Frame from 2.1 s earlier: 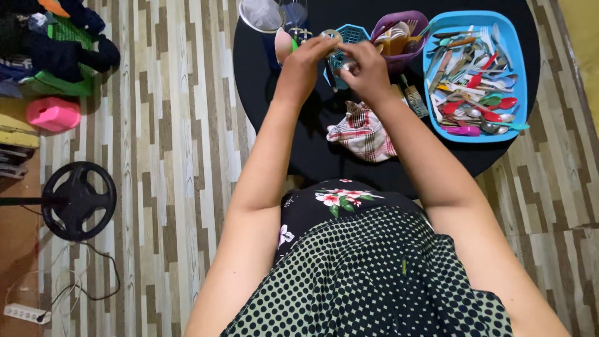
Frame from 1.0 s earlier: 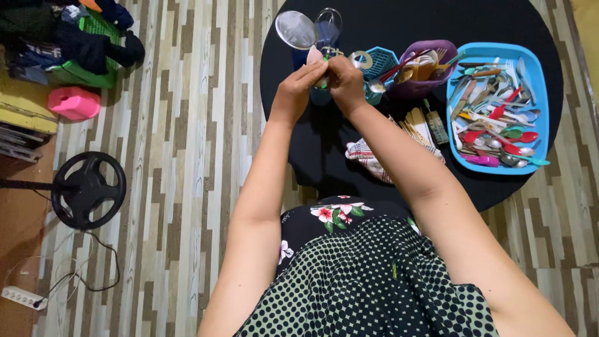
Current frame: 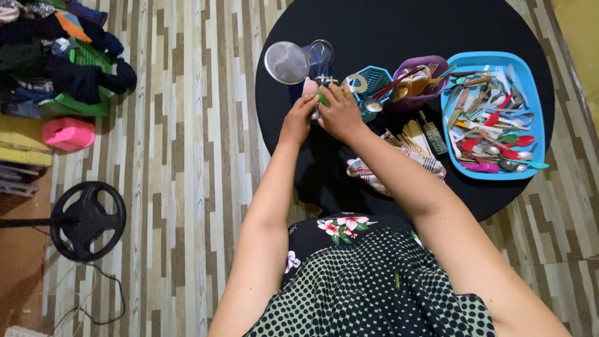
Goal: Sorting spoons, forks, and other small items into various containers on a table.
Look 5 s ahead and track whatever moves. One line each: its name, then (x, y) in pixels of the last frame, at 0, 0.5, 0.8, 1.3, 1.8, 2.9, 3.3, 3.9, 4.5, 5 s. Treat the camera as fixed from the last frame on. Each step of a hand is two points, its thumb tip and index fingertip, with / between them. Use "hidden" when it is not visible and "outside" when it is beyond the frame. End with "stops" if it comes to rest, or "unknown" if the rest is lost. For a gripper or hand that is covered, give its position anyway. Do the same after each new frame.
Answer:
blue plastic cutlery tray: (492, 115) (492, 115) (492, 115) (492, 115) (492, 115) (492, 115) (512, 120) (516, 131) (526, 139) (572, 120)
metal serving spoon: (315, 113) (313, 116) (330, 127) stops
left hand: (312, 110)/(320, 97) (303, 120)/(311, 109) (295, 126)/(302, 109) (339, 133)/(353, 125) (397, 159)/(413, 153) (443, 180)/(450, 154) (449, 169)/(468, 138) (456, 179)/(463, 155) (457, 187)/(458, 164) (447, 182)/(451, 162)
right hand: (319, 113)/(320, 105) (317, 110)/(318, 107) (337, 103)/(331, 100) (372, 134)/(367, 114) (433, 168)/(434, 152) (501, 179)/(500, 164) (524, 181)/(523, 163) (522, 168)/(519, 151) (496, 135)/(490, 128) (468, 136)/(456, 124)

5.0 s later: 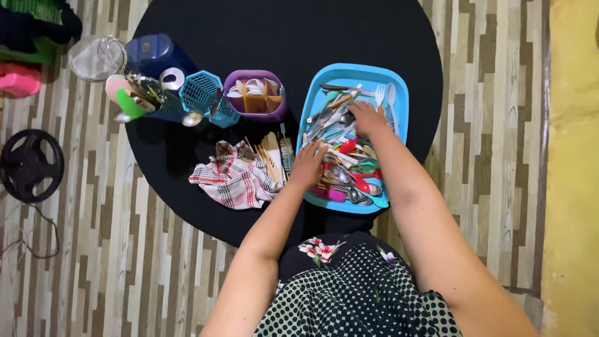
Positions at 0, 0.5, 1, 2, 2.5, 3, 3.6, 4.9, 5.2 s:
red and white plaid cloth: (234, 178) (234, 178) (234, 178) (234, 178) (234, 178) (269, 165) (303, 161) (289, 142) (275, 137)
small metal ladle: hidden (317, 124) (316, 110) (332, 121) (326, 118) (281, 106) (309, 130) (286, 100) (252, 83)
left hand: (321, 166)/(327, 147) (315, 164)/(319, 148) (308, 145)/(305, 114) (311, 135)/(312, 140) (305, 137)/(309, 136) (264, 135)/(271, 136) (309, 137)/(314, 143) (278, 107)/(288, 98) (236, 79)/(241, 78)
right hand: (356, 121)/(349, 107) (353, 117)/(350, 118) (331, 123)/(318, 117) (393, 137)/(398, 133) (340, 145)/(346, 138) (292, 140)/(303, 145) (315, 107)/(329, 127) (293, 113)/(299, 115) (282, 116)/(284, 105)

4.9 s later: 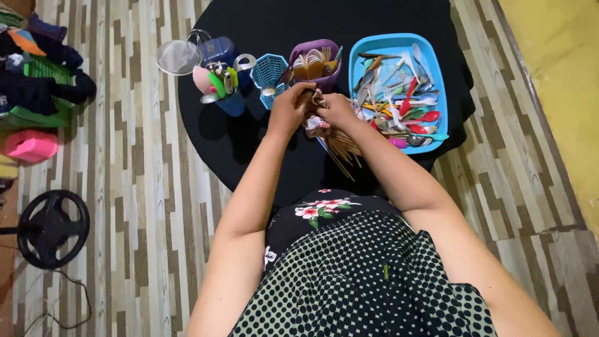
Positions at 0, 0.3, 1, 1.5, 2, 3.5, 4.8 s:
red and white plaid cloth: (323, 122) (314, 114) (315, 118) (323, 124) (351, 93) (365, 110) (358, 109)
small metal ladle: (308, 97) (288, 76) (254, 67) (311, 71) hidden (261, 73) (328, 119)
left hand: (308, 96)/(317, 85) (280, 69)/(285, 66) (240, 64)/(244, 59) (305, 76)/(296, 66) (329, 102)/(332, 105) (261, 71)/(262, 63) (330, 104)/(325, 109)
right hand: (314, 108)/(320, 110) (308, 109)/(308, 101) (312, 103)/(319, 111) (307, 95)/(304, 88) (344, 59)/(347, 58) (313, 135)/(306, 132) (366, 102)/(388, 73)

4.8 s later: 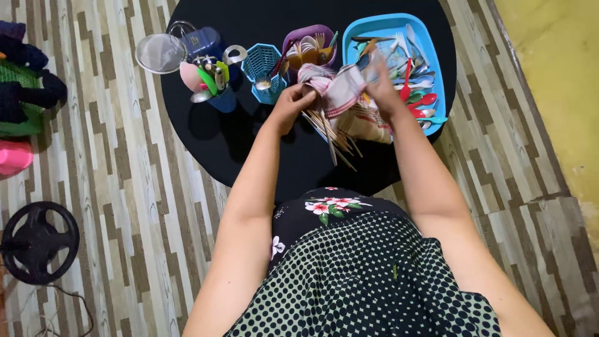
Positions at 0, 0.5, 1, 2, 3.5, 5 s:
red and white plaid cloth: (346, 95) (315, 100) (302, 139) (306, 148) stops
small metal ladle: (316, 108) (281, 102) (273, 100) (290, 101) (375, 27) (375, 27)
left hand: (317, 92)/(313, 97) (277, 94)/(278, 91) (263, 93)/(265, 88) (272, 112)/(274, 89) (356, 152)/(353, 145) (357, 131)/(351, 108)
right hand: (354, 88)/(374, 55) (329, 94)/(325, 99) (310, 140)/(306, 128) (283, 106)/(276, 94) (393, 147)/(392, 138) (401, 122)/(408, 108)

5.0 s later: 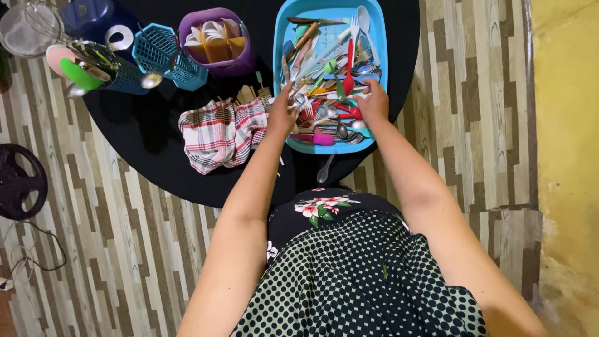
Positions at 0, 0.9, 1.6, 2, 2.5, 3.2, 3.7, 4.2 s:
red and white plaid cloth: (223, 132) (223, 132) (223, 132) (223, 132) (223, 132) (254, 115) (247, 120) (246, 122)
orange-handled pastry brush: (320, 92) (292, 88) (295, 87) (295, 87) (307, 96) (280, 93) (281, 108) (291, 73)
small spatula with mint green handle: hidden hidden (330, 94) (326, 84) (313, 87) (306, 102) (306, 116) (306, 133)
left hand: (296, 109)/(290, 81) (288, 112)/(291, 102) (276, 122)/(283, 114) (304, 110)/(305, 98) (304, 108)/(301, 99) (258, 113)/(254, 112) (266, 126)/(269, 123) (245, 127)/(243, 125)
right hand: (354, 97)/(362, 82) (325, 116)/(329, 112) (338, 102)/(338, 90) (328, 98)/(332, 93) (318, 98)/(325, 72) (307, 112)/(312, 102) (293, 109)/(293, 94) (303, 73)/(298, 71)

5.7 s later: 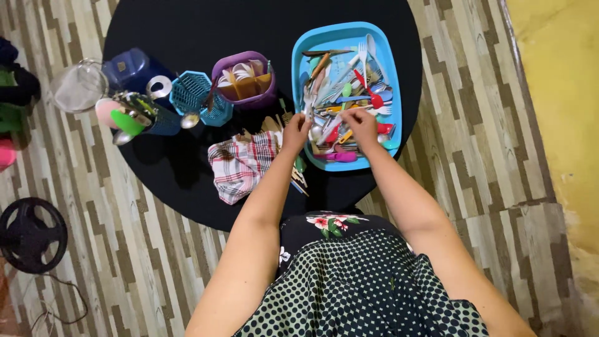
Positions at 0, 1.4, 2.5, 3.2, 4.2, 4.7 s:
white plastic fork: (308, 105) (281, 145) stops
metal tablespoon: hidden hidden hidden (333, 145) (330, 137) (324, 127)
left hand: (310, 121)/(307, 118) (296, 152)/(292, 149) (305, 150)/(307, 143) (307, 144)/(309, 138) (302, 146)/(306, 139) (301, 144)/(303, 137)
right hand: (342, 115)/(342, 114) (360, 125)/(363, 110) (339, 140)/(340, 135) (350, 135)/(345, 133) (336, 130)/(341, 128) (349, 121)/(348, 120)

